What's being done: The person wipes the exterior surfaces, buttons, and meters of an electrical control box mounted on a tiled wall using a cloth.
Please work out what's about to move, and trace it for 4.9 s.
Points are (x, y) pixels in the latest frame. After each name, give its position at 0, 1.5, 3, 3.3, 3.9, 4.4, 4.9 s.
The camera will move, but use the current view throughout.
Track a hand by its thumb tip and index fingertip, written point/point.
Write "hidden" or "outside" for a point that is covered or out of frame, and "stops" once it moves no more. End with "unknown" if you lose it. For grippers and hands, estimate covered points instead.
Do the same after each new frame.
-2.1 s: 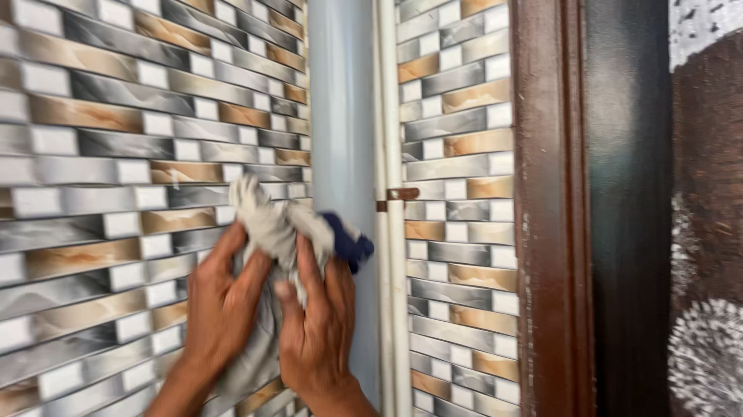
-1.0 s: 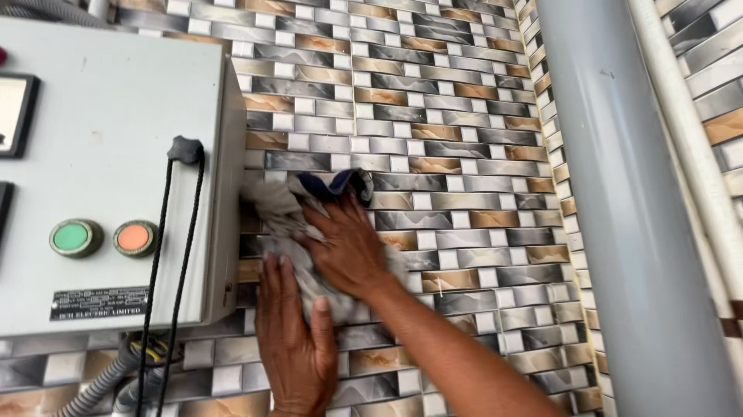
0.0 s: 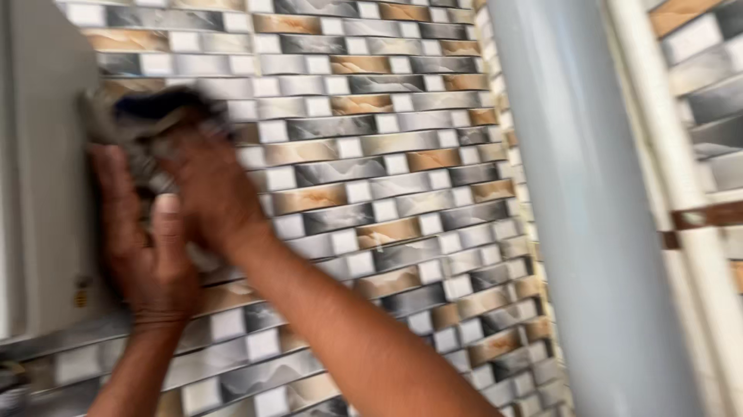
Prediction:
beige cloth with navy patch: (163, 133) (248, 183) (424, 116) (201, 124) (164, 128) (201, 92) (194, 129)
left hand: (167, 200)/(114, 152) (181, 207)/(133, 153) (196, 175)/(126, 126) (176, 173)/(110, 127) (194, 218)/(142, 149) (194, 269)/(142, 206) (194, 301)/(157, 241)
right hand: (163, 194)/(153, 140) (268, 171)/(262, 147) (407, 87)/(415, 96) (219, 162)/(218, 143) (176, 145)/(180, 122) (185, 121)/(181, 110) (180, 135)/(179, 115)

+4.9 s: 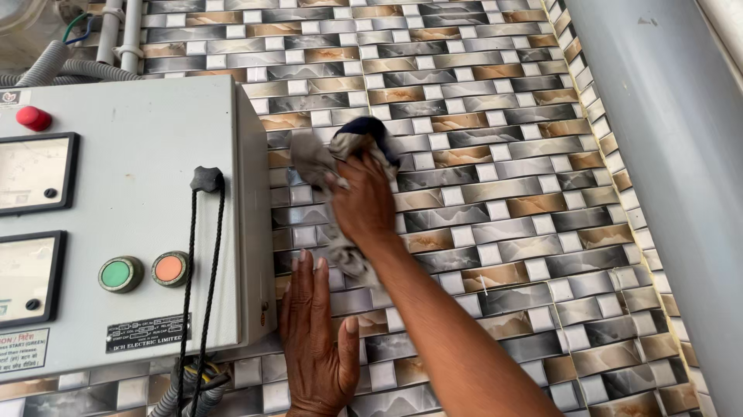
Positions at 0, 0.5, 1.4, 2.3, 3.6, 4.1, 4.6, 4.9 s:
beige cloth with navy patch: (340, 174) (332, 234) (246, 261) (270, 299) (271, 252) (254, 193) (245, 206) (254, 185)
left hand: (349, 313)/(321, 262) (343, 319)/(352, 277) (220, 185)/(200, 146) (223, 193)/(183, 143) unknown
right hand: (331, 179)/(330, 163) (350, 245)/(341, 239) (267, 225)/(250, 232) (287, 271)/(278, 253) (285, 261)/(276, 242) (271, 148)/(256, 127) (257, 158)/(248, 157) (262, 134)/(254, 131)

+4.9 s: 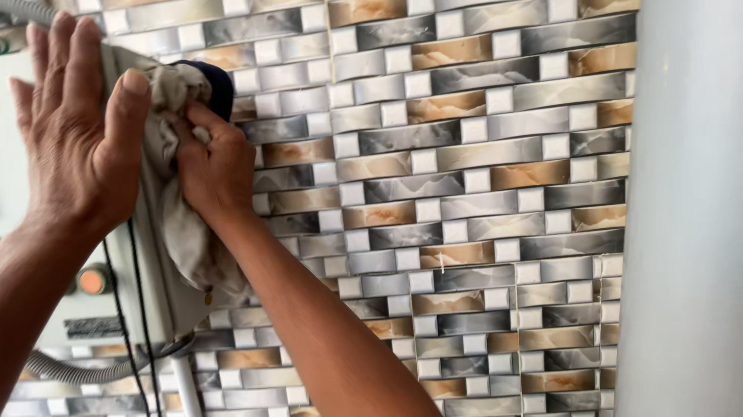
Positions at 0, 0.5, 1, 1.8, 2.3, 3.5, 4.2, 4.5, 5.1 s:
beige cloth with navy patch: (180, 174) (187, 166) (163, 186) (181, 145) (191, 152) (188, 221) (161, 264) (192, 185) (220, 174)
left hand: (139, 93)/(82, 20) (145, 90)/(73, 15) (139, 84)/(72, 11) (152, 88)/(76, 30) (137, 85)/(74, 17) (133, 89)/(81, 23) (102, 75)/(78, 17) (116, 80)/(85, 16) outside
right hand: (174, 115)/(170, 104) (193, 112)/(186, 103) (159, 120)/(154, 109) (191, 94)/(182, 85) (197, 108)/(187, 101) (201, 166)/(191, 152) (183, 229)/(160, 192) (206, 135)/(198, 128) (231, 158)/(214, 148)

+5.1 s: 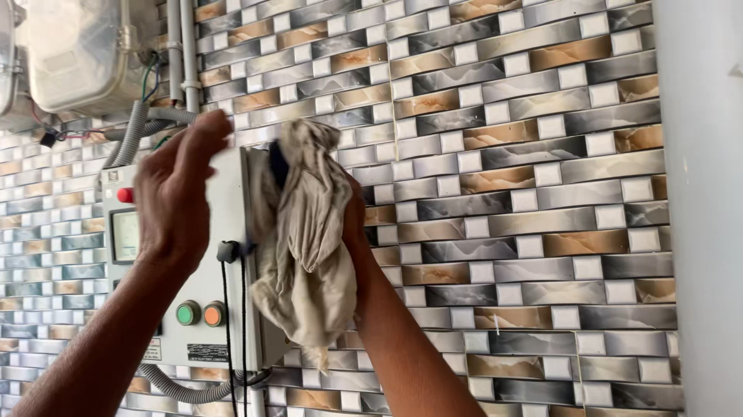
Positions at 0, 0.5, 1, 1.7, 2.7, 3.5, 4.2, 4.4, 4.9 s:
beige cloth with navy patch: (305, 237) (283, 260) (201, 247) (205, 238) (216, 233) (205, 229) (214, 228) (217, 236) (238, 224)
left hand: (221, 135)/(215, 119) (271, 178)/(224, 200) (182, 116)/(192, 138) (214, 153)/(195, 148) (206, 151)/(192, 133) (192, 145)/(185, 141) (199, 143)/(197, 142) (201, 145)/(199, 144) (222, 164)/(211, 141)
right hand: (315, 226)/(302, 217) (284, 180)/(274, 169) (268, 168)/(274, 134) (269, 149)/(254, 145) (265, 152)/(252, 143) (251, 145)/(254, 144) (270, 139)/(253, 144) (279, 144)/(256, 151) (280, 145)/(254, 148)

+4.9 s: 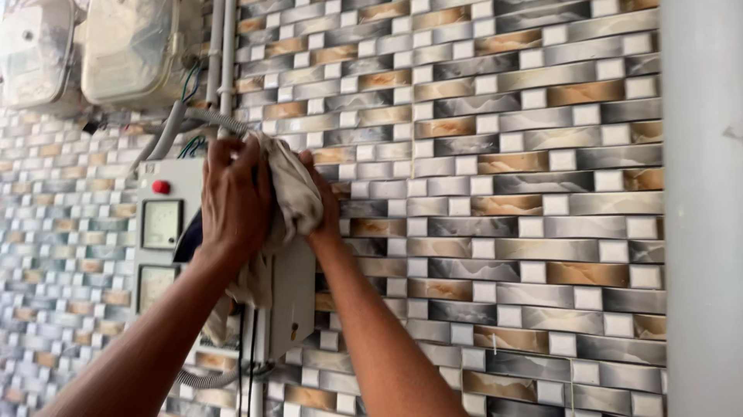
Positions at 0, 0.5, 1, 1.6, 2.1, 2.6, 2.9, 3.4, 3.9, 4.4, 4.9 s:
beige cloth with navy patch: (265, 220) (232, 223) (226, 223) (237, 232) (208, 221) (225, 221) (210, 208) (348, 210) (303, 188) (284, 202) (278, 203)
left hand: (256, 164)/(249, 142) (225, 164)/(221, 151) (222, 174)/(215, 156) (237, 188)/(233, 177) (235, 184)/(217, 150) (252, 172)/(243, 150) (194, 136)/(193, 138) (248, 123)/(255, 120) (266, 153)/(269, 155) (269, 150)/(268, 128) (258, 144)/(269, 130)
right hand: (311, 151)/(285, 151) (321, 155)/(297, 152) (320, 156)/(290, 152) (314, 153)/(293, 149) (315, 155)/(289, 152) (317, 153)/(291, 154) (322, 152)/(303, 146) (335, 168)/(337, 165) (312, 182)/(306, 154) (289, 178)/(295, 157) (307, 200)/(297, 163)

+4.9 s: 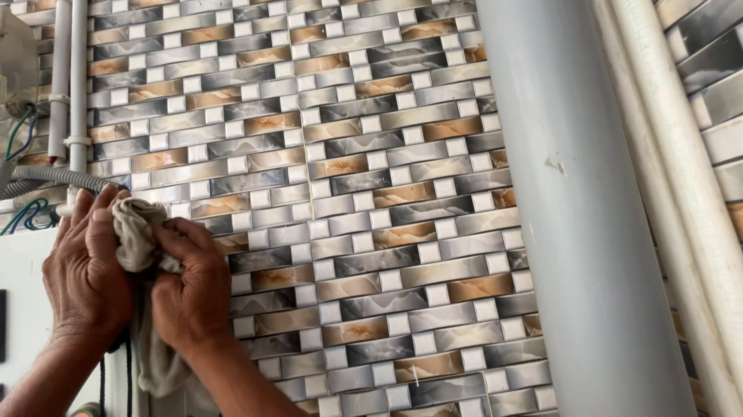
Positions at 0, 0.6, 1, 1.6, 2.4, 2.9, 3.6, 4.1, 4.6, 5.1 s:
beige cloth with navy patch: (145, 278) (188, 272) (158, 289) (153, 268) (158, 280) (168, 305) (154, 270) (149, 303) (161, 304) (157, 367)
left hand: (105, 214)/(123, 194) (110, 211)/(125, 190) (82, 209)/(129, 199) (90, 210)/(131, 199) (124, 223)/(124, 193) (141, 227)/(123, 197) (139, 228)/(120, 199) (127, 249)/(131, 233) (122, 333)/(111, 277) (104, 377)/(104, 317)
right hand: (184, 268)/(168, 227) (198, 261)/(195, 231) (186, 272)/(172, 233) (176, 274)/(159, 225) (176, 277)/(159, 236) (169, 299)/(158, 259) (169, 274)/(162, 234) (164, 302)/(159, 260) (181, 305)/(172, 272) (187, 365)/(169, 334)

